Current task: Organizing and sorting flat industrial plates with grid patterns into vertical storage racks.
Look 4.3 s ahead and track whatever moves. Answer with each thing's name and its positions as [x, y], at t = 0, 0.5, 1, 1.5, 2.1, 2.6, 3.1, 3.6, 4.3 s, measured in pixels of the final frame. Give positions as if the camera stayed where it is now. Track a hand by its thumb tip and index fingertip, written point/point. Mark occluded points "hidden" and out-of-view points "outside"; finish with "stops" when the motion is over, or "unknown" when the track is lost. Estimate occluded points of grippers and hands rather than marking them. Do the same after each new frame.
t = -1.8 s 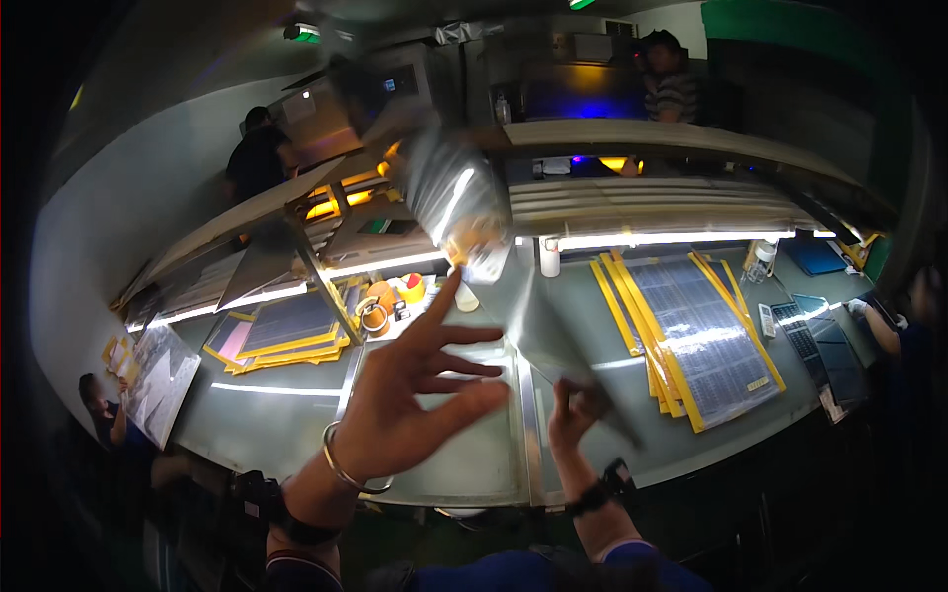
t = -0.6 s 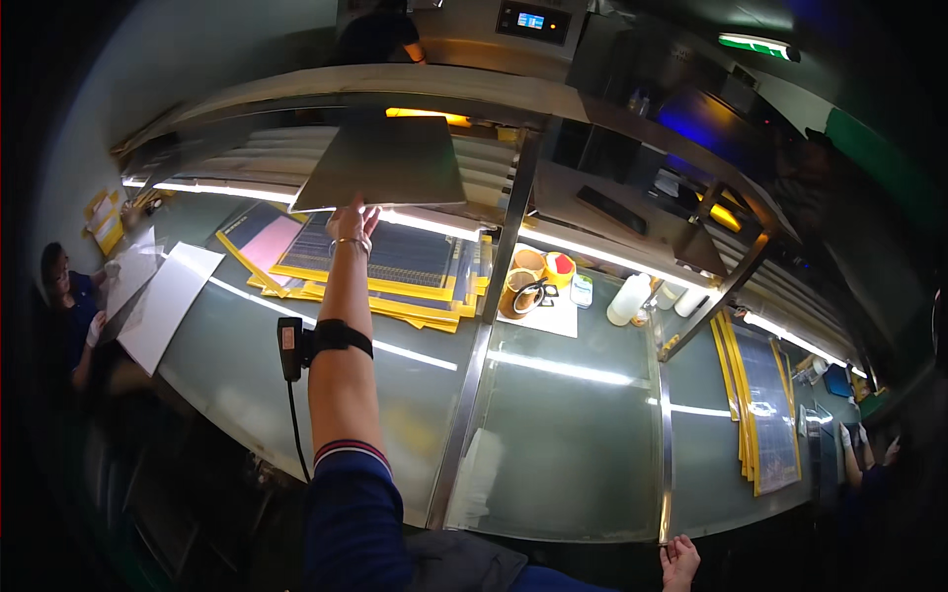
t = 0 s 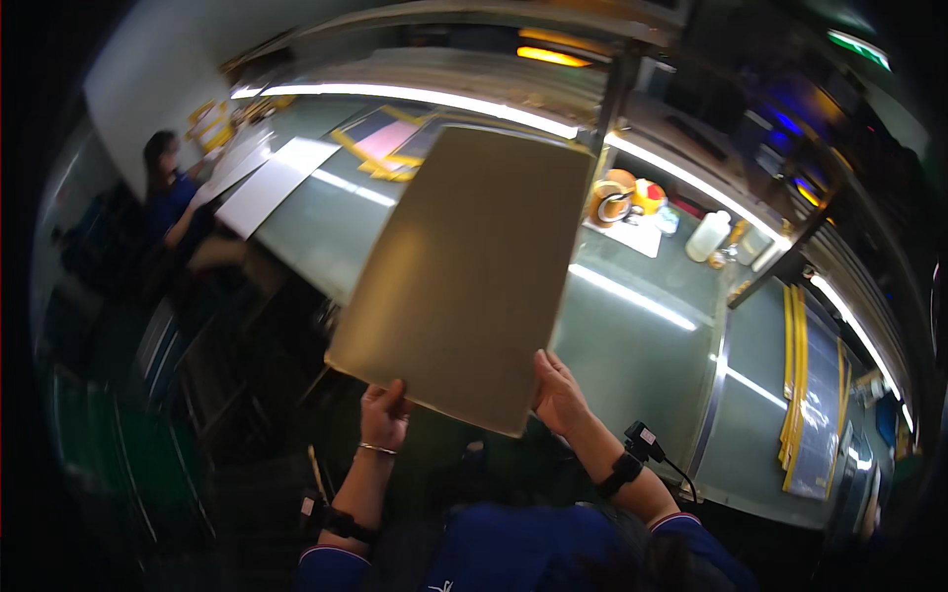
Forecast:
dark glossy plate with tan back: [467, 274] [479, 320] [404, 377] [392, 414] [283, 482] [216, 538] [236, 518] [247, 522] [288, 526]
clear dot-patterned film: hidden hidden [417, 362] [400, 379] [598, 297] [625, 318] [634, 320] [629, 317] [636, 308]
left hand: [397, 384]/[394, 377] [420, 446]/[441, 448] [421, 428]/[417, 429] [366, 419]/[367, 411] [282, 523]/[267, 509] [209, 545]/[201, 541] [234, 528]/[232, 527] [232, 520]/[229, 519] [264, 528]/[252, 530]
right hand: [540, 360]/[517, 347] [545, 392]/[533, 365] [449, 465]/[446, 430] [410, 422]/[417, 435] [607, 240]/[608, 243] [622, 271]/[622, 274] [638, 266]/[639, 267] [649, 260]/[653, 261] [667, 276]/[671, 275]

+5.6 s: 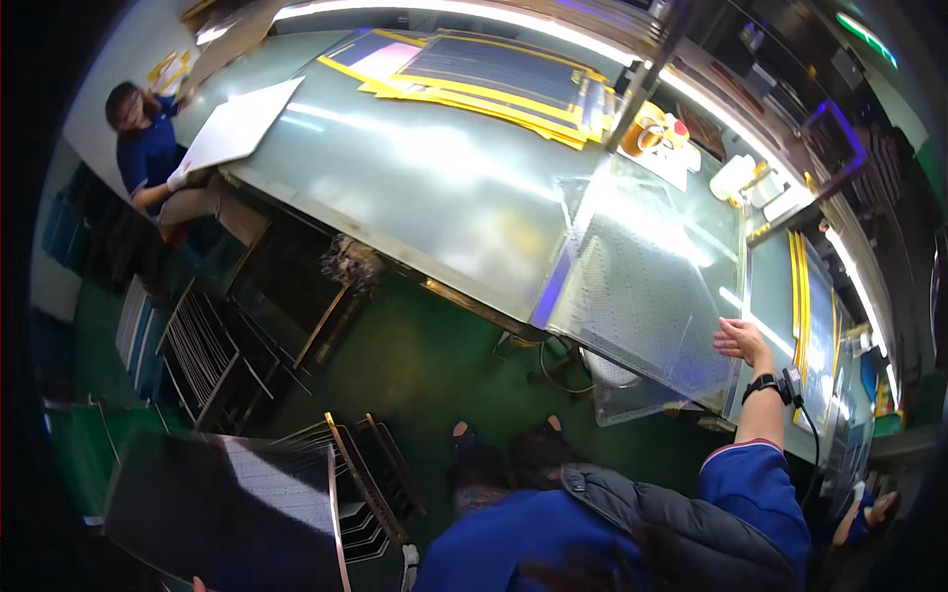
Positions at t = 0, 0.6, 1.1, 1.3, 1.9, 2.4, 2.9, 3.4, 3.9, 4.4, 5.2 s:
clear dot-patterned film: [649, 289] [784, 326] [668, 341] [666, 343] [636, 347] [631, 303] [630, 304] [629, 306] [625, 307] [637, 309] [643, 301]
black glossy plate with copper edge: [222, 511] [595, 290] [632, 305] stops
left hand: [191, 578]/[197, 571] [609, 334]/[610, 329] [515, 305]/[550, 334] [533, 337]/[529, 334] [521, 336]/[517, 332] [563, 271]/[569, 251] [549, 297]/[571, 259] [541, 300]/[566, 260] [539, 300]/[564, 260] [528, 308]/[555, 264] [518, 309]/[546, 265]
right hand: [726, 320]/[723, 324] [830, 402]/[825, 387] [691, 434]/[698, 422] [726, 428]/[732, 427] [713, 419]/[704, 420] [750, 345]/[749, 337] [752, 347]/[753, 337] [751, 348]/[753, 339] [747, 351]/[748, 340] [736, 293]/[735, 299] [730, 281]/[729, 270]

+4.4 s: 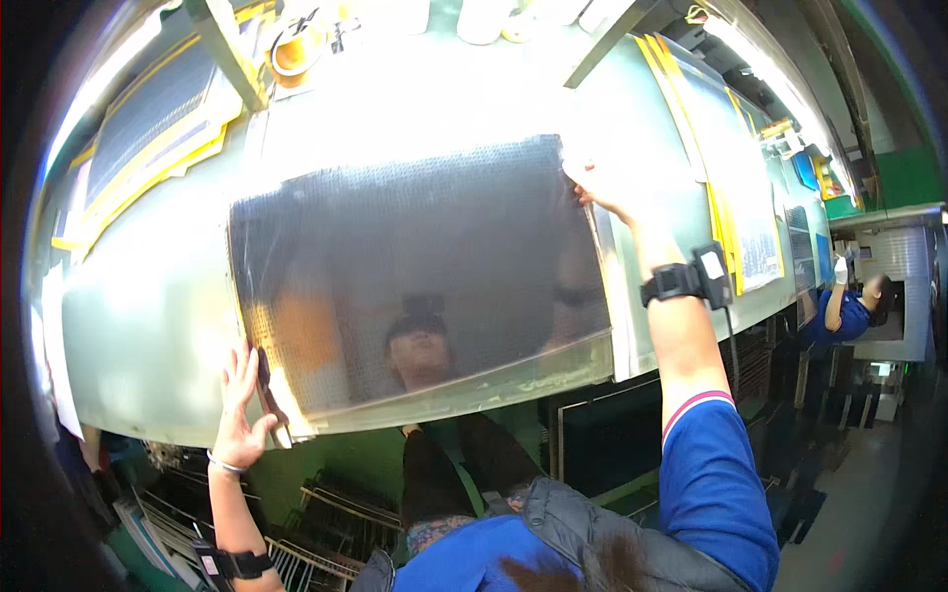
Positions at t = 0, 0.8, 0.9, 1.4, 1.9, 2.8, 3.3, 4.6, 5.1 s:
clear dot-patterned film: [422, 281] [417, 275] [404, 275] [425, 279] [443, 280] [418, 293] [319, 403] hidden hidden
black glossy plate with copper edge: [422, 281] [422, 281] [422, 281] [422, 281] [432, 285] [415, 289] [320, 363] hidden hidden
left hand: [268, 424]/[254, 351] [264, 428]/[248, 358] [257, 433]/[245, 374] [268, 231]/[240, 205] [249, 221]/[236, 193] [325, 441]/[265, 402] [209, 531]/[203, 523] [340, 427]/[348, 402] [576, 331]/[570, 288]
right hand: [571, 170]/[576, 176] [552, 157]/[545, 137] [546, 151]/[547, 130] [561, 162]/[567, 136] [601, 335]/[607, 255] [580, 378]/[603, 305] [576, 334]/[565, 335] [451, 502]/[437, 477] [634, 472]/[630, 473]

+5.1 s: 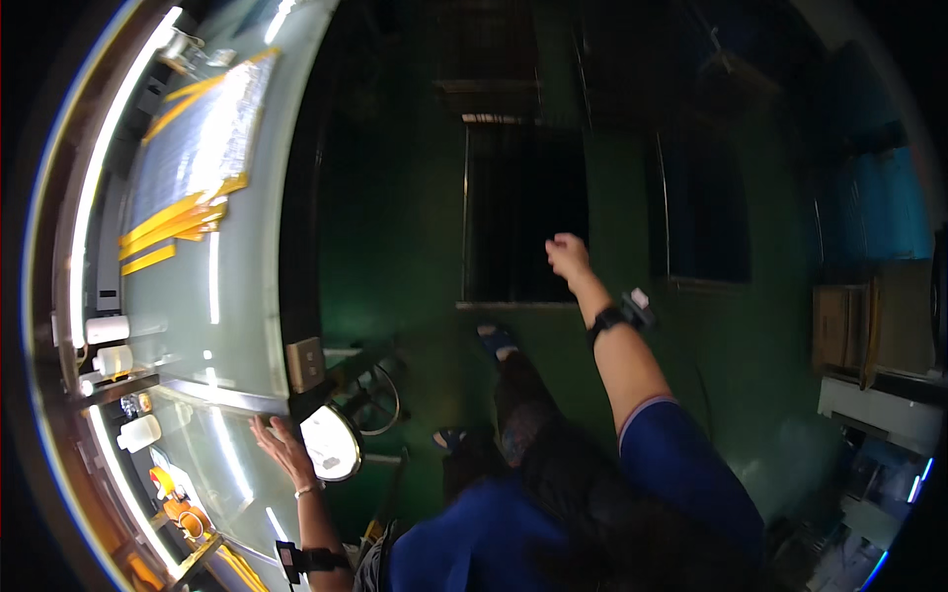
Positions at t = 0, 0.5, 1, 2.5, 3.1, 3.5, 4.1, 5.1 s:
dark blue-black plate: [560, 222] [526, 217] [534, 209] [528, 192] [523, 200] hidden hidden hidden
left hand: [276, 423]/[254, 418] [268, 437]/[246, 432] [284, 428]/[263, 427] [531, 316]/[527, 317] [479, 354]/[468, 346] [377, 404]/[363, 390] [311, 533]/[292, 537] [316, 537]/[299, 540]
right hand: [537, 245]/[546, 243] [527, 228]/[531, 227] [533, 232]/[540, 236] [529, 193]/[538, 198] [535, 212]/[555, 199] [543, 305]/[543, 303] [647, 392]/[649, 385] [635, 387]/[635, 375]

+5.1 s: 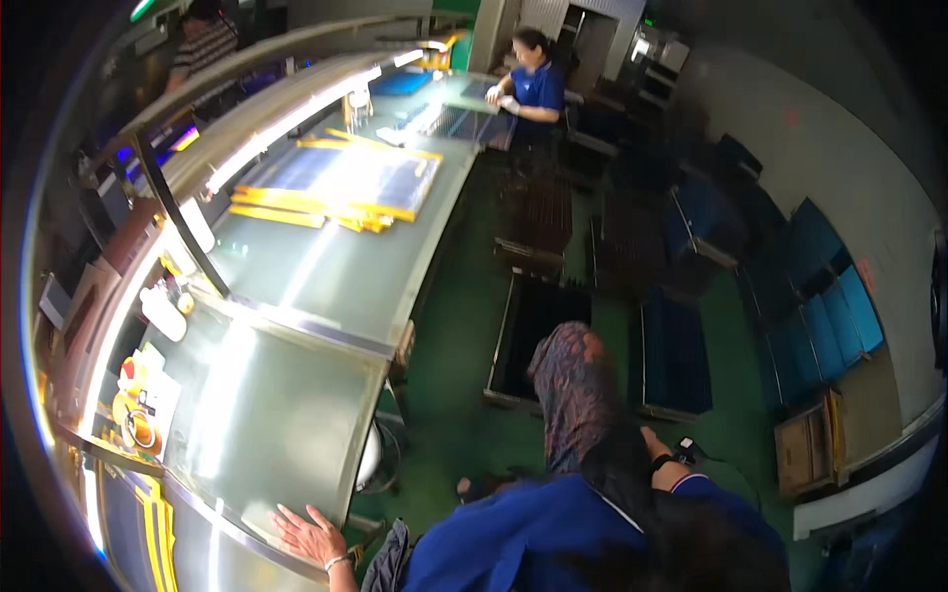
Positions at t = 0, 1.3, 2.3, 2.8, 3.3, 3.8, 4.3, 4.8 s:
teal grid-patterned plate: hidden hidden [246, 125] [355, 238] [404, 385] [404, 392] [305, 574] outside
right hand: [631, 434]/[630, 430] [562, 403]/[560, 398] [279, 138]/[279, 133] [442, 304]/[430, 293] [484, 463]/[474, 460] [509, 373]/[496, 383] [394, 533]/[376, 527] [415, 504]/[400, 498]

